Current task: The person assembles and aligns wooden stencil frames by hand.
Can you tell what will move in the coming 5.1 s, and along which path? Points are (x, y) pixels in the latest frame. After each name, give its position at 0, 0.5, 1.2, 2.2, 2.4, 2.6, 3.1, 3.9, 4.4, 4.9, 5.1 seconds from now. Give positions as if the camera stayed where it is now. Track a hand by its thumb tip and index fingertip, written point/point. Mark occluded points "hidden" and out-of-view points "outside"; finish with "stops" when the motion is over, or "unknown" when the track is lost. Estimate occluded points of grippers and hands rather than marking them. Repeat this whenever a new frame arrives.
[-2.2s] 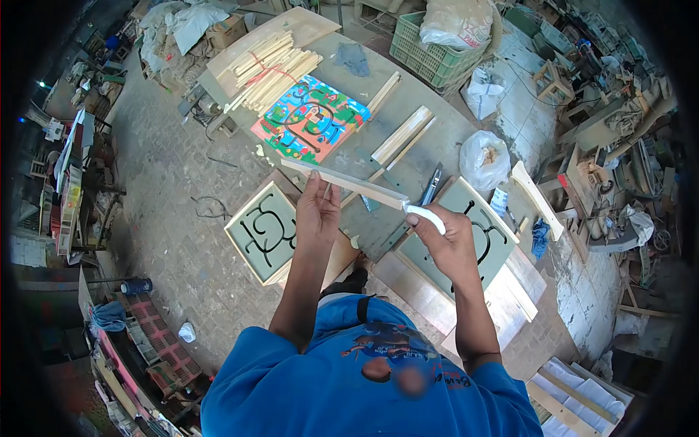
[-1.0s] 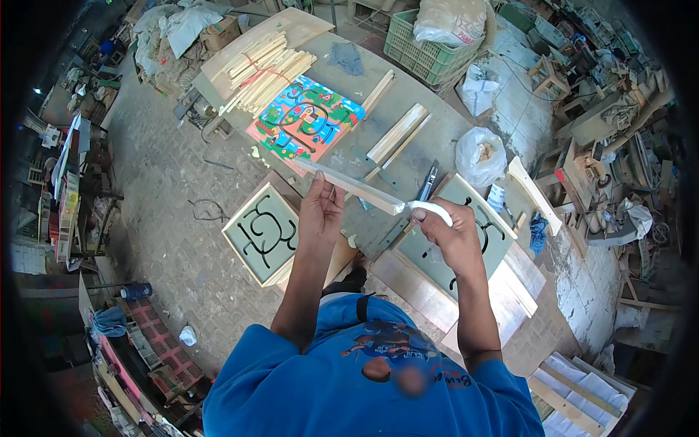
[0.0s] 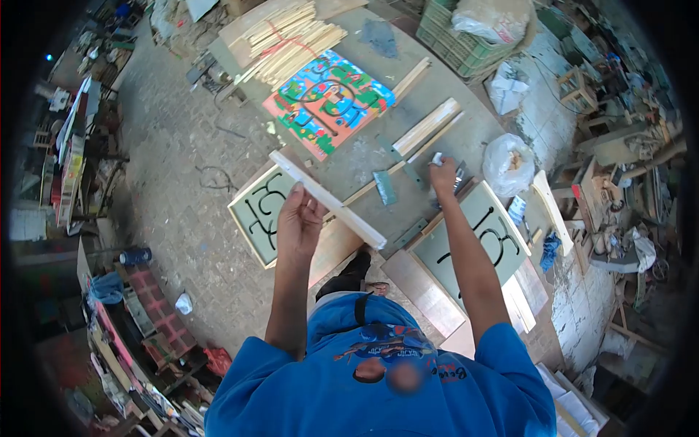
thin wooden frame strip: (327, 201) (348, 175) (391, 204) (397, 209) (411, 199) (406, 219) (404, 238) (420, 250) (421, 248) (409, 255) (423, 283)
thin wooden frame strip: (330, 198) (351, 172) (394, 199) (399, 205) (413, 194) (409, 215) (409, 236) (423, 248) (425, 246) (415, 256) (427, 284)
left hand: (296, 185)/(305, 180) (316, 159)/(322, 155) (362, 185)/(369, 181) (362, 197)/(371, 195) (364, 196)/(374, 196) (367, 201)/(378, 198) (375, 200)/(390, 199) (396, 216)/(402, 214) (398, 219)/(404, 217) (402, 223)/(413, 228) (424, 260)/(443, 247)
right hand: (430, 162)/(442, 158) (443, 201)/(443, 166) (433, 296)/(448, 277) (413, 326)/(464, 289) (427, 335)/(483, 289) (463, 348)/(507, 289) (458, 373)/(482, 333) (435, 372)/(458, 354) (442, 376)/(469, 353) (443, 404)/(453, 370) (446, 398)/(467, 353)

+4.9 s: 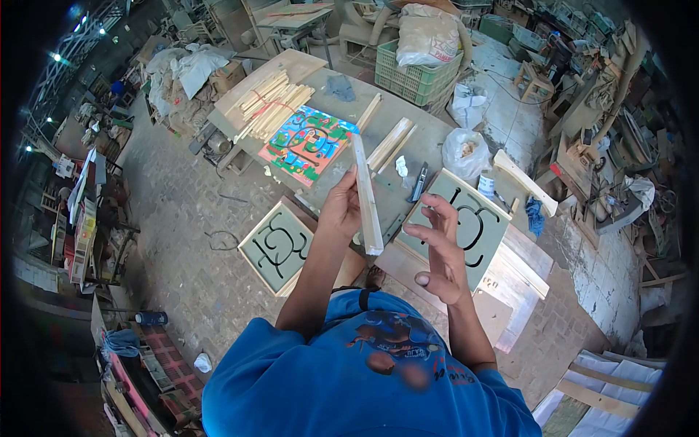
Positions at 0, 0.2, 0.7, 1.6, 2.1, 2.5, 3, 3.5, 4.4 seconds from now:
thin wooden frame strip: (364, 191) (372, 196) (408, 194) (416, 191) (370, 178) (284, 191) (272, 215) (301, 201) (378, 199)
thin wooden frame strip: (368, 191) (375, 196) (411, 197) (419, 194) (373, 178) (287, 188) (274, 212) (303, 199) (381, 198)
left hand: (350, 167)/(360, 170) (362, 172)/(377, 168) (390, 208)/(400, 190) (396, 215)/(403, 194) (364, 179)/(370, 166) (269, 185)/(274, 173) (256, 209)/(263, 203) (279, 188)/(289, 177) (367, 196)/(378, 184)
right hand: (418, 284)/(405, 233) (417, 275)/(409, 215) (450, 250)/(462, 172) (443, 232)/(466, 168) (461, 229)/(458, 203) (391, 238)/(399, 217) (351, 248)/(372, 234) (352, 248)/(363, 225) (402, 214)/(390, 214)

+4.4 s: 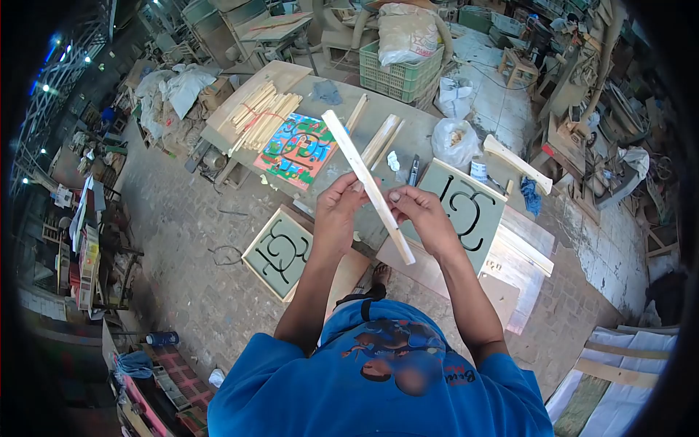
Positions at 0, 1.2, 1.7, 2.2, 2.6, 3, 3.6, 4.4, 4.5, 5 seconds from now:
thin wooden frame strip: (368, 186) (379, 205) (373, 180) (389, 181) (392, 182) (394, 181) (396, 183) (400, 187) stops
thin wooden frame strip: (371, 185) (492, 209) (514, 252) (498, 244) stops
left hand: (357, 183)/(367, 172) (371, 194)/(374, 186) (367, 168)/(368, 163) (385, 170)/(386, 167) (388, 171)/(389, 169) (391, 171)/(392, 168) (393, 173)/(394, 170) (396, 178)/(398, 175) stops
right hand: (392, 197)/(382, 200) (497, 221)/(495, 219) (515, 245)/(513, 244) (497, 237)/(502, 239) (495, 236)/(501, 238) (494, 236)/(500, 237) (493, 234)/(499, 236) (483, 267)/(486, 271) stops

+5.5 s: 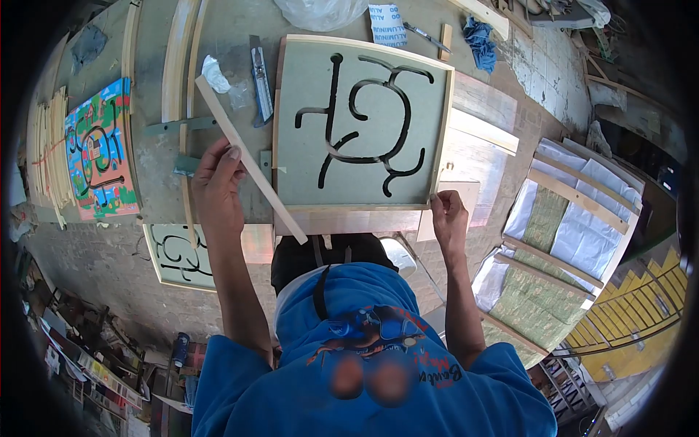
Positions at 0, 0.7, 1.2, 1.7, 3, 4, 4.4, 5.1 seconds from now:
thin wooden frame strip: (248, 161) (281, 115) (280, 117) (278, 120) (267, 110) (269, 109) (262, 117) (270, 139)
left hand: (230, 152)/(230, 136) (287, 106)/(278, 90) (284, 107)/(277, 92) (283, 109)/(276, 95) (276, 111)/(270, 100) (276, 111)/(270, 100) (259, 115)/(253, 102) (282, 219)/(249, 208)
right hand: (435, 196)/(438, 197) (447, 189)/(457, 177) (444, 192)/(452, 177) (437, 169)/(443, 154) (303, 43)/(300, 31) unknown

